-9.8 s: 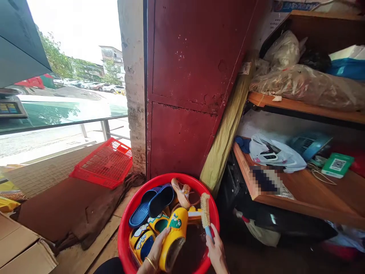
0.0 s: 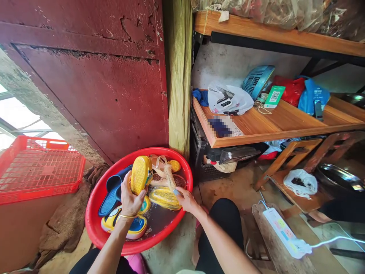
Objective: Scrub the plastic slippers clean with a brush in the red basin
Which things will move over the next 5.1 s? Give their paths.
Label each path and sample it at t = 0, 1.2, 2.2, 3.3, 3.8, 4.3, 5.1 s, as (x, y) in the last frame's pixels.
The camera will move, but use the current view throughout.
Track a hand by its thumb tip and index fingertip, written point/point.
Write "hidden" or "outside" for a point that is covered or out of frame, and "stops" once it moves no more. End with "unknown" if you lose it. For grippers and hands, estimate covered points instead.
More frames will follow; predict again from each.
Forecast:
scrub brush with blue handle: (171, 180) (170, 181) (174, 183) (182, 178) (139, 181) (136, 195) (146, 180)
yellow clog with green dinosaur: (141, 174) (119, 182) (148, 168) stops
yellow slide with blue insole: (165, 198) (165, 198) (165, 198) (168, 198) (137, 195) hidden hidden
left hand: (147, 187)/(131, 172) (122, 183)/(128, 176) (143, 166)/(139, 168) (160, 208)/(169, 193) (143, 194)/(141, 187) unknown
right hand: (177, 196)/(174, 189) (177, 196)/(174, 190) (178, 192)/(177, 188) (183, 187)/(182, 184) (159, 201)/(155, 189) (164, 203)/(155, 198) (156, 194)/(151, 187)

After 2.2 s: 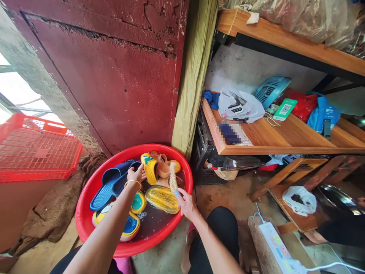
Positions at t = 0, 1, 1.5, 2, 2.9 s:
scrub brush with blue handle: (174, 185) (183, 181) (139, 179) (134, 194) (146, 179)
yellow slide with blue insole: (163, 199) (167, 201) (137, 196) hidden hidden
left hand: (144, 163)/(139, 165) (156, 209)/(167, 194) (141, 194)/(139, 185) unknown
right hand: (177, 196)/(176, 190) (184, 191)/(182, 187) (158, 203)/(155, 189) (162, 207)/(154, 199) (156, 196)/(151, 187)

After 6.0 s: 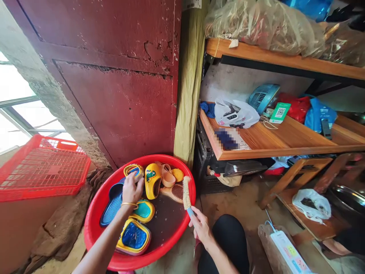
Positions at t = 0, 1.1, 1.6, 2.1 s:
scrub brush with blue handle: (187, 198) (183, 197) (185, 194) (169, 212)
beige sandal with brown tread: (174, 193) (167, 192) (163, 180) (124, 217)
left hand: (142, 181)/(139, 174) (174, 203)/(182, 194) (161, 184)/(159, 176) (115, 203)/(121, 203)
right hand: (191, 215)/(189, 210) (190, 211)/(186, 209) (191, 208)/(187, 205) (179, 230)/(176, 220)

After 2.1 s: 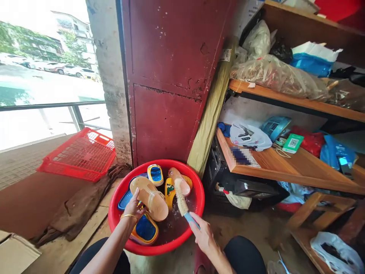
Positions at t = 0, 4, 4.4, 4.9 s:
scrub brush with blue handle: (183, 207) (166, 199) (170, 195) (184, 191)
beige sandal with brown tread: (149, 198) hidden (175, 198) (170, 206)
right hand: (190, 224)/(188, 216) (188, 211)/(181, 201) (187, 211)/(183, 199) (192, 210)/(190, 201)

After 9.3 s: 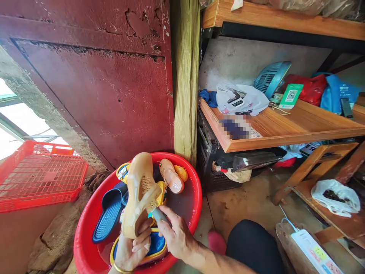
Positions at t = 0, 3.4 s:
scrub brush with blue handle: (157, 213) (130, 220)
right hand: (160, 220)/(157, 207) (172, 230)/(160, 219)

